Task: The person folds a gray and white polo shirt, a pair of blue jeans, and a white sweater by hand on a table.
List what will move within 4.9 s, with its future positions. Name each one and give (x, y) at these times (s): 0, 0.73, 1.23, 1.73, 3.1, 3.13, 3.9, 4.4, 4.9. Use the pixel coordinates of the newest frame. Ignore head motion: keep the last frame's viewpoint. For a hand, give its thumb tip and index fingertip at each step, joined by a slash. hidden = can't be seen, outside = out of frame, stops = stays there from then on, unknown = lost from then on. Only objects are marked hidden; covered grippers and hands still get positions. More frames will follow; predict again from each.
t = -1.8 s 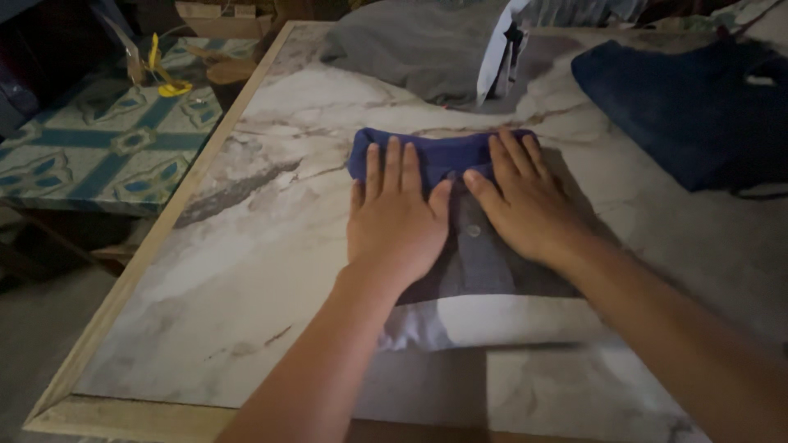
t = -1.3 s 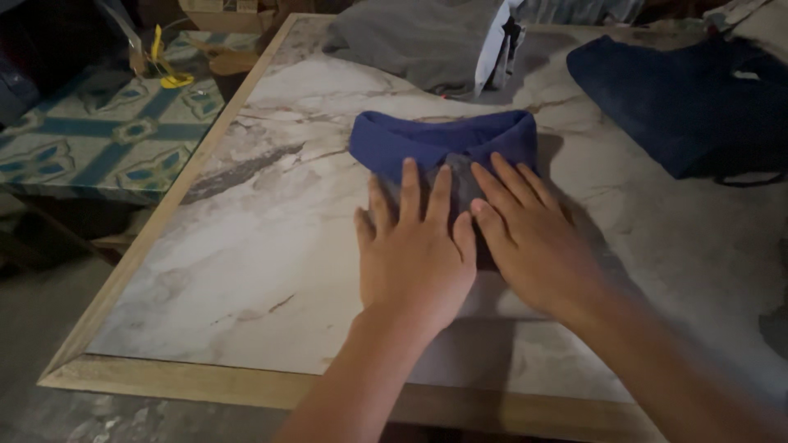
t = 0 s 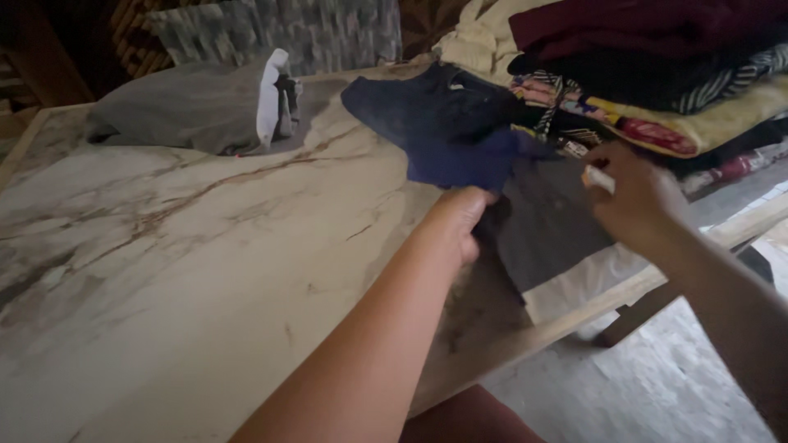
gray and white polo shirt with blue collar: (542, 212) (551, 17) outside outside hidden hidden hidden hidden hidden
gray and white hooded sweater: (203, 108) (203, 108) (203, 108) (203, 108) (229, 110) (205, 108) (79, 212) (99, 212) (253, 200)
left hand: (499, 190)/(504, 184) (437, 13)/(473, 3) (739, 22)/(709, 32) (589, 70)/(613, 75) (183, 122)/(183, 121) (175, 128)/(181, 124) outside outside (12, 233)/outside
right hand: (593, 192)/(593, 157) outside outside (599, 78)/(598, 64) (311, 169)/(315, 150) (310, 170)/(316, 147) (297, 141)/(307, 137) (304, 106)/(311, 120) unknown

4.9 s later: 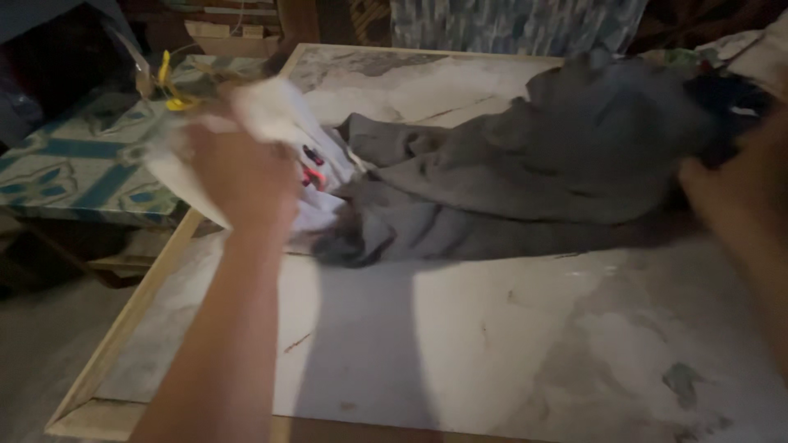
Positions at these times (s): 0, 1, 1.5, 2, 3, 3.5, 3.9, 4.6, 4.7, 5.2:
gray and white hooded sweater: (462, 178) (405, 193) (420, 174) (417, 168) (444, 238) (441, 250) (473, 200) (480, 215) (480, 215) (483, 204)
left hand: (272, 144)/(214, 123) (248, 184)/(226, 185) (255, 133)/(247, 137) (229, 134)/(231, 133) (240, 129)/(229, 130) (253, 121)/(255, 132) (298, 65)/(288, 68) (360, 179)/(346, 146) (373, 189)/(359, 157) (400, 343)/(408, 254)

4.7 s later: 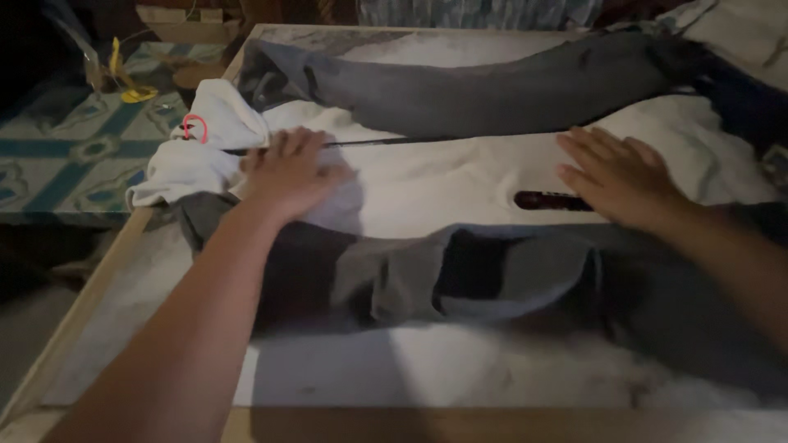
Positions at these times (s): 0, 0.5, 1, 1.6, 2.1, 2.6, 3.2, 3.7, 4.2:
gray and white hooded sweater: (456, 191) (459, 179) (459, 156) (449, 147) (459, 147) (459, 149) (446, 151) (401, 180) (382, 179)
left hand: (349, 170)/(333, 138) (382, 321)/(386, 233) (279, 175)/(288, 157) (274, 113)/(247, 115) (219, 148)/(237, 134) (303, 101)/(283, 131) (330, 127)/(315, 135) (260, 162)/(244, 164) (244, 143)/(229, 150)
right hand: (559, 178)/(559, 136) (550, 307)/(503, 219) (646, 253)/(638, 198) (624, 120)/(662, 68) (667, 133)/(723, 98) (699, 111)/(734, 112) (687, 107)/(712, 103) (638, 156)/(686, 164) (605, 127)/(650, 116)

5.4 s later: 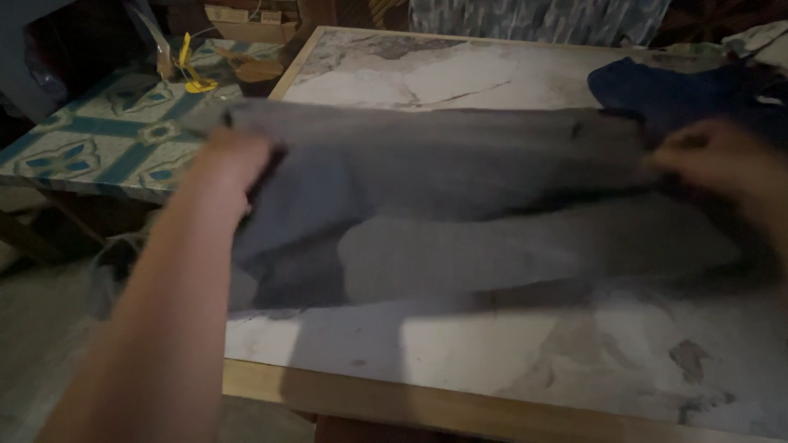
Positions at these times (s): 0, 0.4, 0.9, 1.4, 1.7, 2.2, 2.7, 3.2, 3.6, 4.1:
gray and white hooded sweater: (425, 203) (433, 208) (437, 194) (434, 188) (430, 190) (471, 197) (484, 199) stops
left hand: (268, 134)/(263, 145) (277, 147)/(244, 179) (288, 116)/(279, 123) (296, 126)/(284, 132) (296, 141)/(282, 147) (335, 144)/(319, 145) (368, 156)/(349, 149) (271, 148)/(264, 139) (281, 118)/(275, 117) (274, 167)/(274, 159)
right hand: (647, 158)/(669, 141) (648, 193)/(685, 209) (657, 129)/(686, 122) (651, 136)/(678, 124) (626, 145)/(674, 165) (663, 159)/(742, 141) (609, 140)/(641, 102) (388, 188)/(383, 168) (357, 191)/(367, 150) (359, 200)/(358, 165)

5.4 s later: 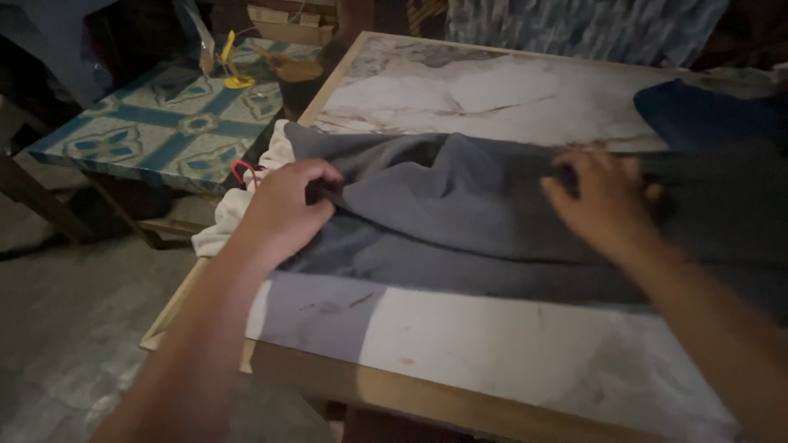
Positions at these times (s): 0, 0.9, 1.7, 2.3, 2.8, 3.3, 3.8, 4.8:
gray and white hooded sweater: (517, 221) (549, 226) (523, 225) (541, 218) (590, 227) (585, 219) (584, 222) (593, 225)
left hand: (331, 210)/(343, 182) (309, 204)/(334, 181) (319, 206)/(312, 189) (379, 155)/(375, 128) (475, 184)/(481, 150) (417, 123)/(401, 103) (388, 112)/(378, 103) (367, 252)/(374, 241)
right hand: (544, 188)/(559, 164) (413, 271)/(401, 173) (366, 210)/(343, 165) (454, 141)/(414, 131) (613, 160)/(605, 157) (575, 180)/(578, 176) (593, 144)/(606, 130) (619, 252)/(605, 213)

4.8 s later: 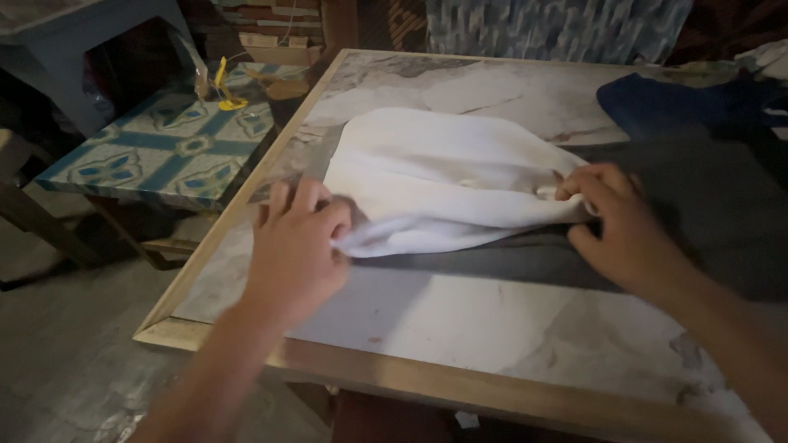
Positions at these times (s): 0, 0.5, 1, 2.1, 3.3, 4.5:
gray and white hooded sweater: (542, 209) (536, 198) (524, 191) (385, 158) (486, 176) (476, 196)
left hand: (339, 247)/(345, 236) (582, 277)/(583, 161) (558, 246)/(547, 161) (256, 147)/(285, 152) (398, 112)/(381, 126) (375, 111)/(399, 122)
right hand: (576, 235)/(559, 199) (700, 237)/(685, 243) (673, 179)/(635, 176) (386, 255)/(372, 151) (544, 128)/(557, 130) (516, 98)/(522, 125)

